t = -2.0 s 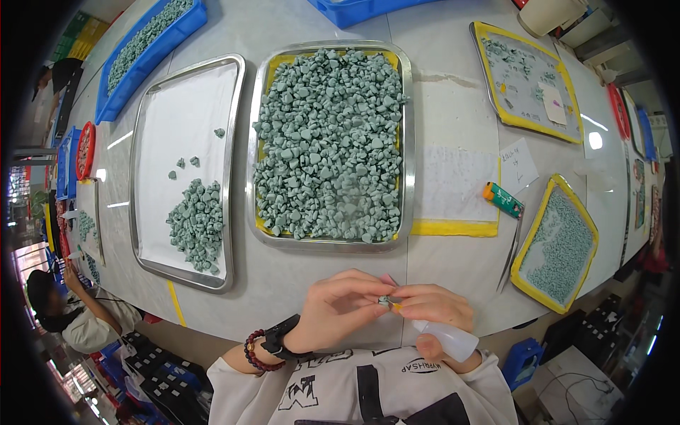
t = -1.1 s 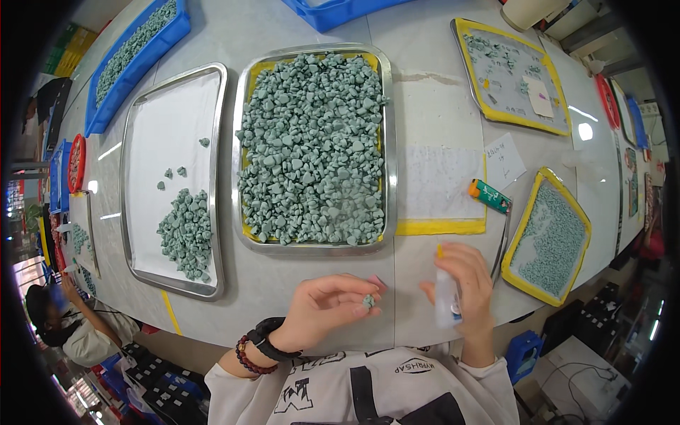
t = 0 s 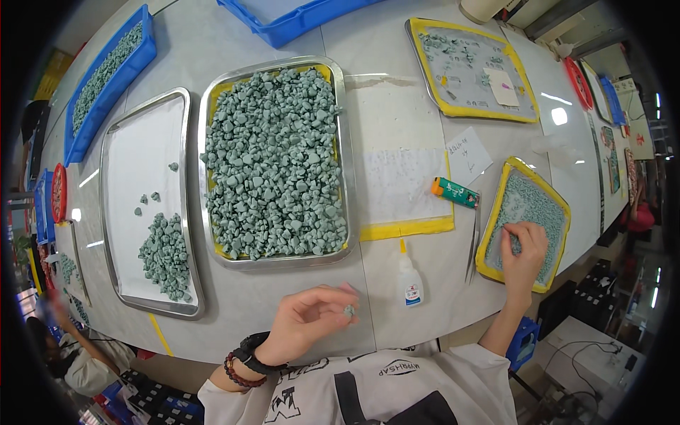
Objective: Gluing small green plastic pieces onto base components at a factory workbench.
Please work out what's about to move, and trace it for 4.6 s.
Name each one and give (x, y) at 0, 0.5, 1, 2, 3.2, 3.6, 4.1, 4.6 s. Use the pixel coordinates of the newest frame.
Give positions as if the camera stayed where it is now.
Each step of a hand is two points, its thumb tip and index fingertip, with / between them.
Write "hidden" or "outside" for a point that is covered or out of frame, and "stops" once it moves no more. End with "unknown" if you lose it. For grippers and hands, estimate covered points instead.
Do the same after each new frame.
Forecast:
white glue bottle with yellow nozzle: (410, 282) (410, 282) (410, 282) (410, 282) (410, 282) (410, 282) (410, 282) (455, 325)
green plastic base piece: (350, 310) (360, 316) (356, 321) (362, 327) (355, 317) (355, 313) hidden hidden
left hand: (344, 320)/(350, 304) (355, 321)/(364, 306) (352, 328)/(357, 322) (355, 331)/(362, 323) (347, 323)/(357, 305) (342, 321)/(350, 310) (189, 274)/(185, 265) (224, 235)/(228, 221)
right hand: (511, 234)/(514, 231) (386, 311)/(382, 312) (374, 320)/(363, 318) (380, 330)/(367, 325) (374, 320)/(371, 315) (366, 318)/(364, 314) (416, 302)/(432, 271) (404, 347)/(435, 294)

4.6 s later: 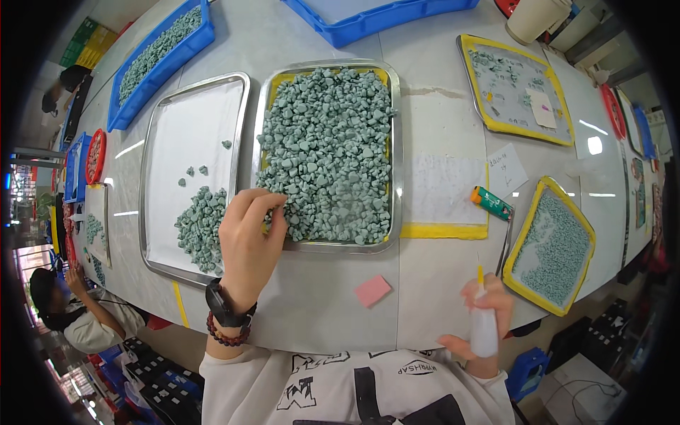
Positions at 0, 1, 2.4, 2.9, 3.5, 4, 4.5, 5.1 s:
white glue bottle with yellow nozzle: (483, 324) (499, 309) (502, 319) (463, 339) (446, 335) (446, 335) (448, 337) (434, 296)
left hand: (275, 212)/(282, 198) (410, 361)/(422, 354) (290, 199)/(299, 186) (376, 302)/(389, 290) (371, 295)/(387, 280) (378, 304)/(387, 286) (377, 305)/(387, 287) (366, 301)/(375, 287)
right hand: (429, 344)/(467, 296) (482, 322)/(486, 265) (491, 330)/(487, 276) (452, 367)/(431, 309) (424, 360)/(412, 306) (429, 355)/(408, 309) (421, 344)/(409, 310) (426, 282)/(432, 261)

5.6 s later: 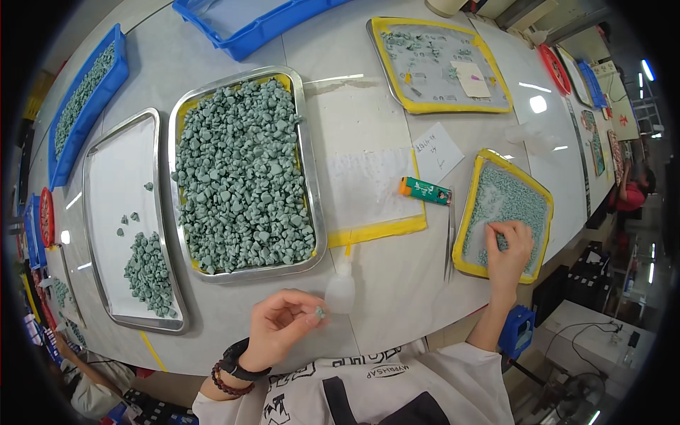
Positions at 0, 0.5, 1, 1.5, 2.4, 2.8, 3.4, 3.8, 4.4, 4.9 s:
green plastic base piece: (320, 312) (329, 318) (329, 323) (331, 326) (333, 328) (334, 325) (329, 322) (325, 320) (298, 313) (270, 327)
left hand: (312, 319)/(315, 304) (320, 323)/(323, 309) (323, 330)/(328, 314) (323, 334)/(325, 324) (323, 336)/(323, 332) (322, 334)/(324, 331) (323, 331)/(326, 324) (316, 325)/(319, 321) (298, 321)/(295, 306) (252, 328)/(244, 328)
right hand: (495, 231)/(497, 229) (439, 292)/(446, 291) (345, 327)/(338, 321) (344, 327)/(340, 324) (343, 332)/(341, 327) (342, 332)/(340, 326) (341, 329)/(340, 322) (337, 323)/(335, 320) (584, 390)/(571, 385) outside/(572, 421)

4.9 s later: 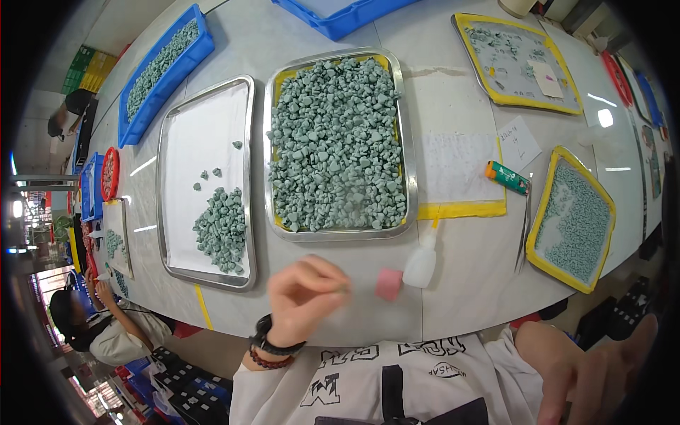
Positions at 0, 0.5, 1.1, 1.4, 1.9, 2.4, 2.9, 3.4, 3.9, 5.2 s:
white glue bottle with yellow nozzle: (422, 262) (422, 262) (456, 282) (491, 311) (459, 315) (459, 315) (461, 312) (461, 313) (472, 304) (444, 255)
green plastic base piece: hidden hidden hidden (396, 297) (389, 277) (393, 281) (396, 284) (395, 285) (394, 282) (397, 296)
left hand: (324, 289)/(318, 285) (284, 227)/(284, 212) (287, 223)/(293, 213) (387, 298)/(399, 288) (378, 286)/(391, 268) (383, 286)/(395, 273) (386, 290)/(394, 273) (385, 291)/(394, 276) (384, 289)/(394, 272) (389, 296)/(396, 288)

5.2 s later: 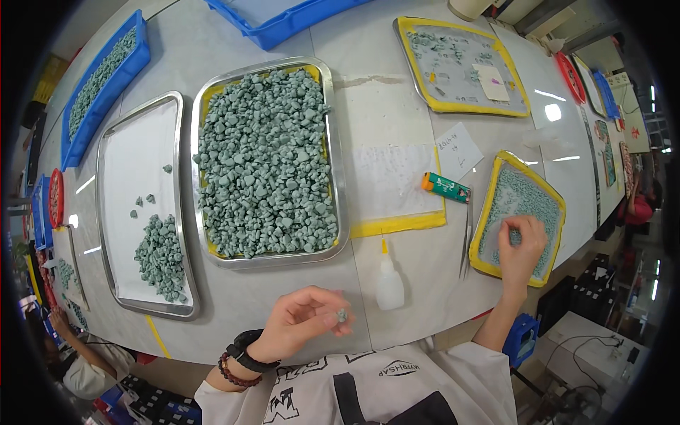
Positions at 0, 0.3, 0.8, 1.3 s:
green plastic base piece: (342, 316) (350, 323) (349, 329) (350, 329)
left hand: (334, 316)/(340, 307) (340, 324)/(354, 307) (337, 331)/(359, 314) (341, 332)/(360, 316)
right hand: (509, 228)/(512, 227) (390, 308)/(396, 306) (370, 317)/(363, 314) (367, 326)/(366, 320)

